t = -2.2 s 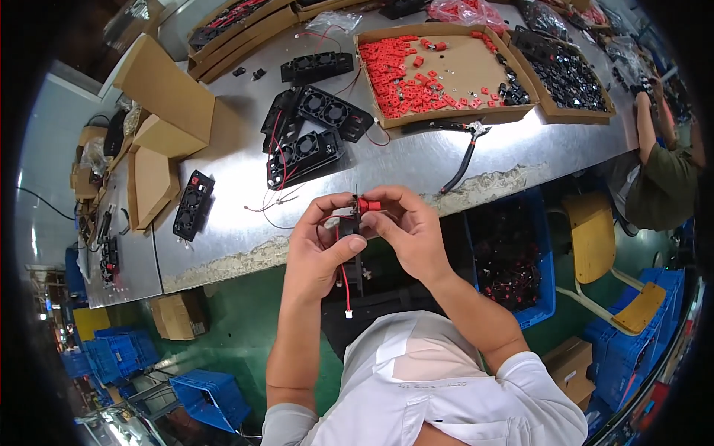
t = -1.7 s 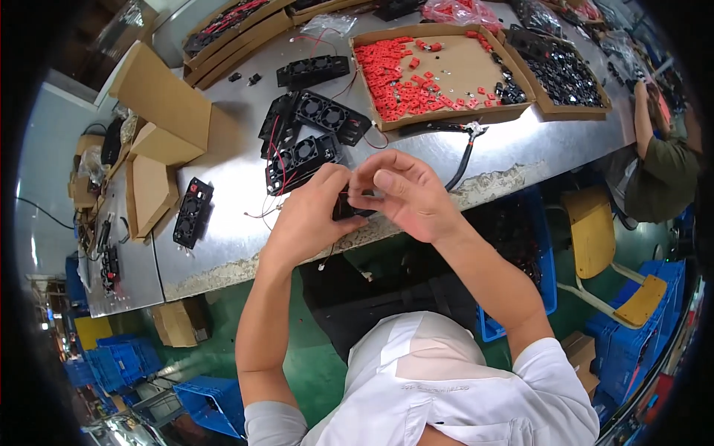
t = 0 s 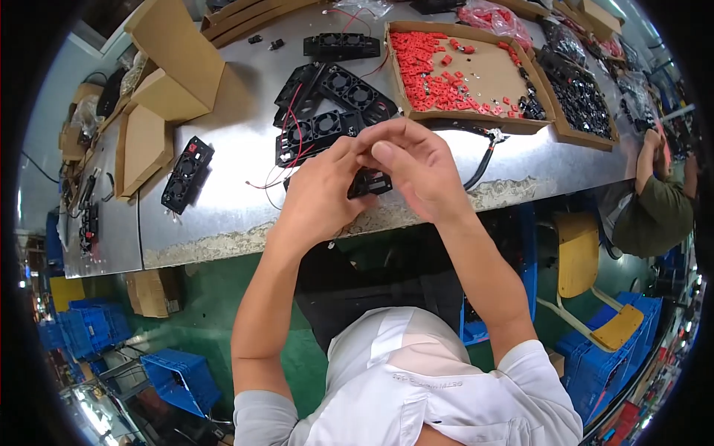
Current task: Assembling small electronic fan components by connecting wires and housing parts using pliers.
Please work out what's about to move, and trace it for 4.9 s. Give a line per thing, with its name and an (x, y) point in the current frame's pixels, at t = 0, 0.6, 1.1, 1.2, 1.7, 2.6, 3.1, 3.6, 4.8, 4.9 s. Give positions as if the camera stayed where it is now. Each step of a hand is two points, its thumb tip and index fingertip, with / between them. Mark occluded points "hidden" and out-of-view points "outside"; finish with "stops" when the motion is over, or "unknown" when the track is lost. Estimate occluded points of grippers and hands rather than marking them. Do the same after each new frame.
black dual-fan assembly with wires: (359, 185) (352, 181) (304, 186) (309, 190) (342, 210) (365, 194) (360, 189) stops
red terminal post connector: hidden hidden (347, 172) (340, 177) (392, 177) (381, 176) stops
left hand: (370, 200)/(367, 160) (366, 203)/(367, 158) (332, 188)/(321, 139) (323, 184)/(314, 140) (322, 181)/(340, 151) (383, 215)/(376, 164) (370, 210)/(368, 168) (363, 215)/(362, 166) stops
right hand: (386, 147)/(375, 134) (391, 179)/(378, 161) (351, 196)/(354, 164) (347, 194)/(350, 161) (395, 193)/(387, 164) (392, 191)/(392, 166) (390, 185)/(388, 170) (395, 176)/(395, 163) (445, 90)/(442, 81) (423, 130)/(413, 116)

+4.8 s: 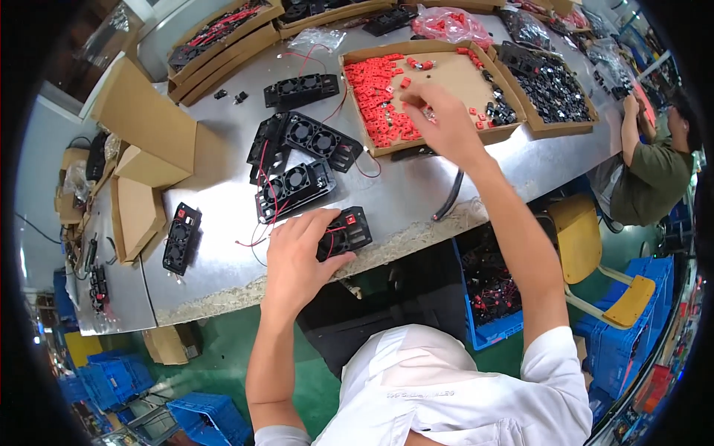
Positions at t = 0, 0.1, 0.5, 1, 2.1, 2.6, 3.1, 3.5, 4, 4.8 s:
small red square plastic cap: hidden (383, 161) (357, 259) hidden hidden (390, 203) (358, 216) stops
black-handled cutting pliers: (455, 182) (455, 182) (455, 182) (455, 182) (455, 182) (455, 182) (455, 182) (455, 182) (412, 177) (385, 196)
right hand: (407, 117)/(402, 108) (388, 168)/(376, 155) (365, 253)/(352, 249) (395, 212)/(389, 202) (409, 215)/(400, 207) (397, 210)/(393, 199) (364, 223)/(359, 210) (480, 190)/(442, 162) (443, 181)/(421, 149) (407, 198)/(389, 169)

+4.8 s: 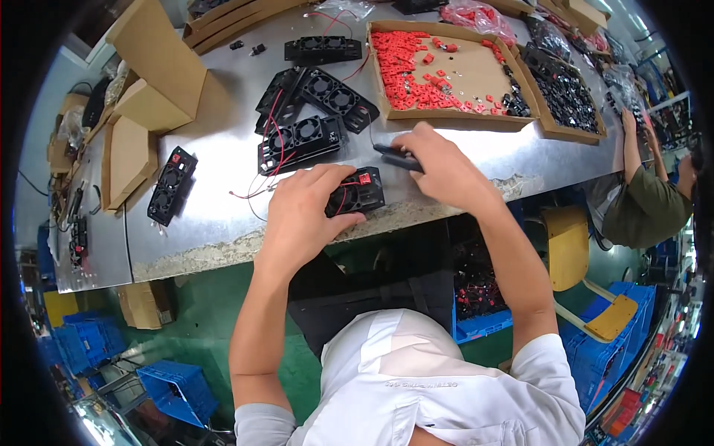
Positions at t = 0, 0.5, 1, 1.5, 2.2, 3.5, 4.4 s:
black dual-fan assembly with wires: (347, 194) (351, 193) (353, 195) (352, 195) (348, 195) (336, 183) (348, 193)
small red square plastic cap: (365, 178) (368, 178) (368, 179) (367, 179) (364, 180) (353, 169) (366, 177)
black-handled cutting pliers: (402, 158) (436, 116) (405, 133) (415, 134) (481, 211) (504, 237) (439, 214)
left hand: (357, 218)/(351, 170) (358, 219)/(352, 174) (356, 220)/(355, 174) (359, 222)/(355, 174) (351, 221)/(347, 173) (345, 211)/(338, 162) (352, 218)/(349, 171)
right hand: (415, 171)/(402, 140) (505, 73)/(405, 62) (486, 90)/(394, 109) (498, 95)/(409, 111) (498, 216)/(474, 192) (504, 216)/(477, 199) (417, 235)/(410, 205)

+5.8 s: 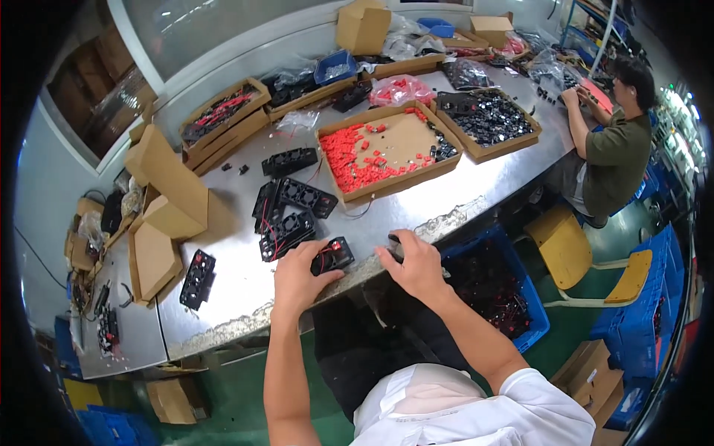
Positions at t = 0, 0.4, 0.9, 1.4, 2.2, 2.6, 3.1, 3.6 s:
black-handled cutting pliers: (398, 242) (394, 264) (413, 245) (390, 249) hidden hidden hidden (360, 281)
left hand: (339, 276)/(324, 245) (339, 289)/(323, 259) (337, 283)/(322, 252) (338, 287)/(325, 255) (340, 273)/(330, 243) (322, 276)/(320, 252) (331, 271)/(327, 247) (339, 285)/(326, 251)
right hand: (381, 251)/(395, 236) (378, 266)/(393, 248) (403, 245)/(400, 245) (375, 254)/(385, 253) (368, 324)/(334, 258) (383, 288)/(349, 243) (397, 251)/(349, 246) (382, 273)/(349, 277)

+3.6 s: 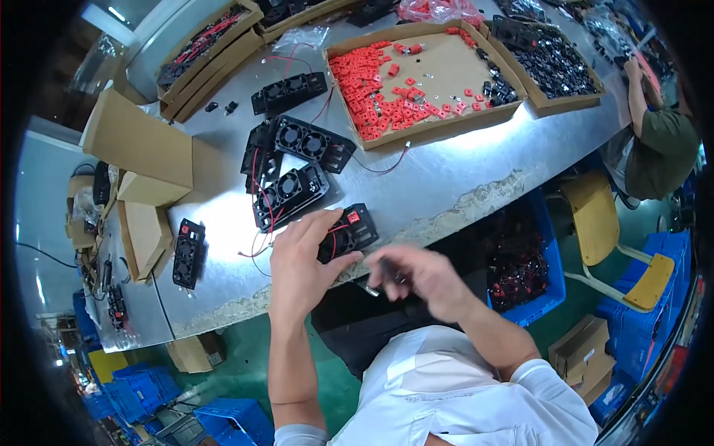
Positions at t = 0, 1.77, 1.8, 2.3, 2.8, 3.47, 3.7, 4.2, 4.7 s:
black-handled cutting pliers: (385, 275) (413, 211) (414, 204) (370, 177) (363, 178) (323, 192) (336, 227) (368, 179) (359, 181)
right hand: (420, 277)/(369, 260) (441, 137)/(376, 178) (454, 123)/(374, 166) (439, 101)/(349, 143) (427, 111)/(341, 149) (329, 209)/(306, 185) (320, 253)/(314, 208) (442, 113)/(349, 147) (426, 115)/(338, 153)

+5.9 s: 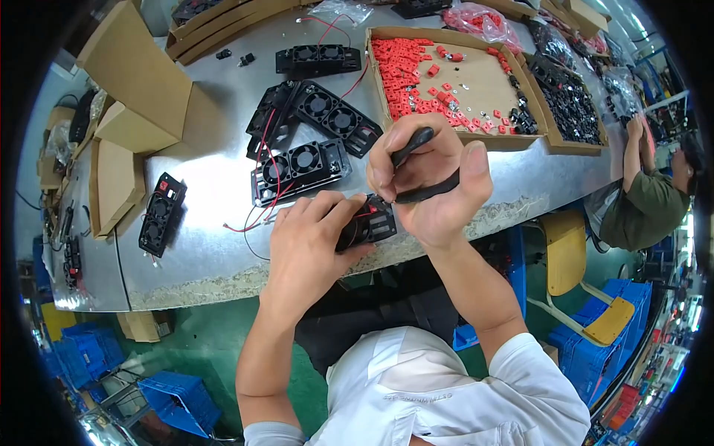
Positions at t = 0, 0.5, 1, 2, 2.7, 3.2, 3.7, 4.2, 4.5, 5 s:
black dual-fan assembly with wires: (357, 224) (358, 223) (358, 223) (357, 223) (356, 228) (350, 226) (347, 210) (348, 217) (352, 223) (356, 230)
black-handled cutting pliers: (413, 178) (438, 182) (437, 189) (428, 191) (428, 205) (418, 240) (389, 234) (487, 198) (474, 245) (446, 240)
black dual-fan assembly with wires: (298, 169) (298, 169) (298, 169) (298, 169) (298, 169) (303, 152) (321, 131) stops
left hand: (363, 250)/(358, 200) (361, 249)/(357, 199) (364, 250)/(359, 199) (360, 248)/(358, 197) (356, 254)/(356, 204) (345, 244)/(360, 196) (334, 234)/(362, 195) (343, 244)/(364, 197) (351, 250)/(359, 201) (360, 254)/(355, 207)
right hand: (501, 140)/(393, 143) (542, 176)/(425, 126) (535, 179)/(428, 138) (529, 179)/(420, 139) (520, 194)/(418, 160) (499, 253)/(387, 255) (442, 254)/(361, 264) (587, 180)/(474, 158) (546, 230)/(498, 203) (521, 209)/(454, 191)

